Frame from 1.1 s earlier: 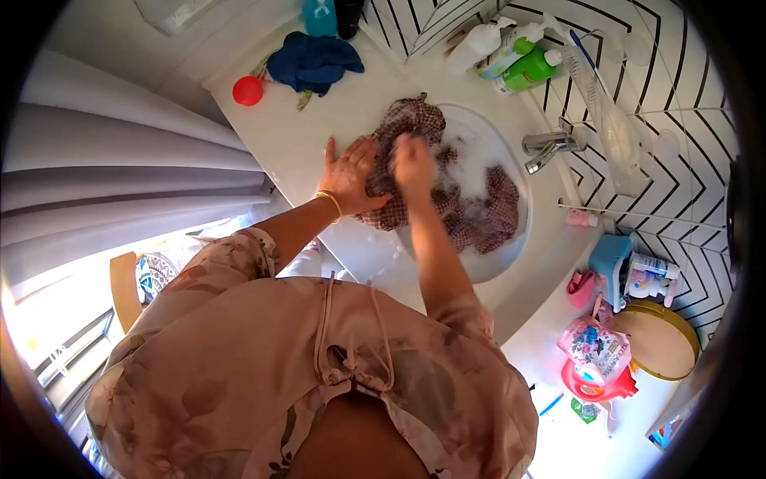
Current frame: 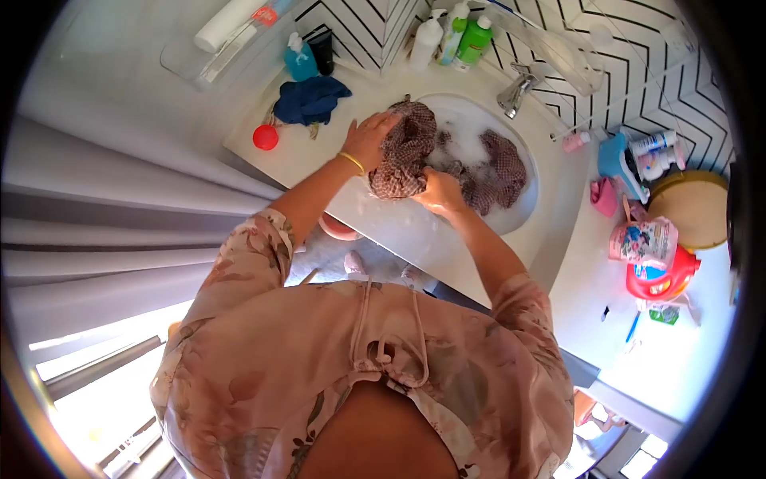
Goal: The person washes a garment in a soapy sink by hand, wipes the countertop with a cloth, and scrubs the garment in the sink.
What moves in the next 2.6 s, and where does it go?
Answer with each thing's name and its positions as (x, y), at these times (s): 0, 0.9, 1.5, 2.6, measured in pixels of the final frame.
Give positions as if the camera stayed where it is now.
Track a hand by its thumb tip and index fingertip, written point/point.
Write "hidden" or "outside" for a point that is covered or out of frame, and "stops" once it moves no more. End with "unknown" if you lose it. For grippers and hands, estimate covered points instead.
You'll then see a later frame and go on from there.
brown checkered garment: (407, 150) (468, 182) (383, 139) (420, 135)
left hand: (384, 148)/(396, 119) (451, 105)/(470, 99) (359, 114)/(367, 99) (405, 155)/(388, 119)
right hand: (416, 193)/(426, 178) (465, 255)/(473, 236) (376, 179)/(391, 170) (430, 123)/(427, 122)

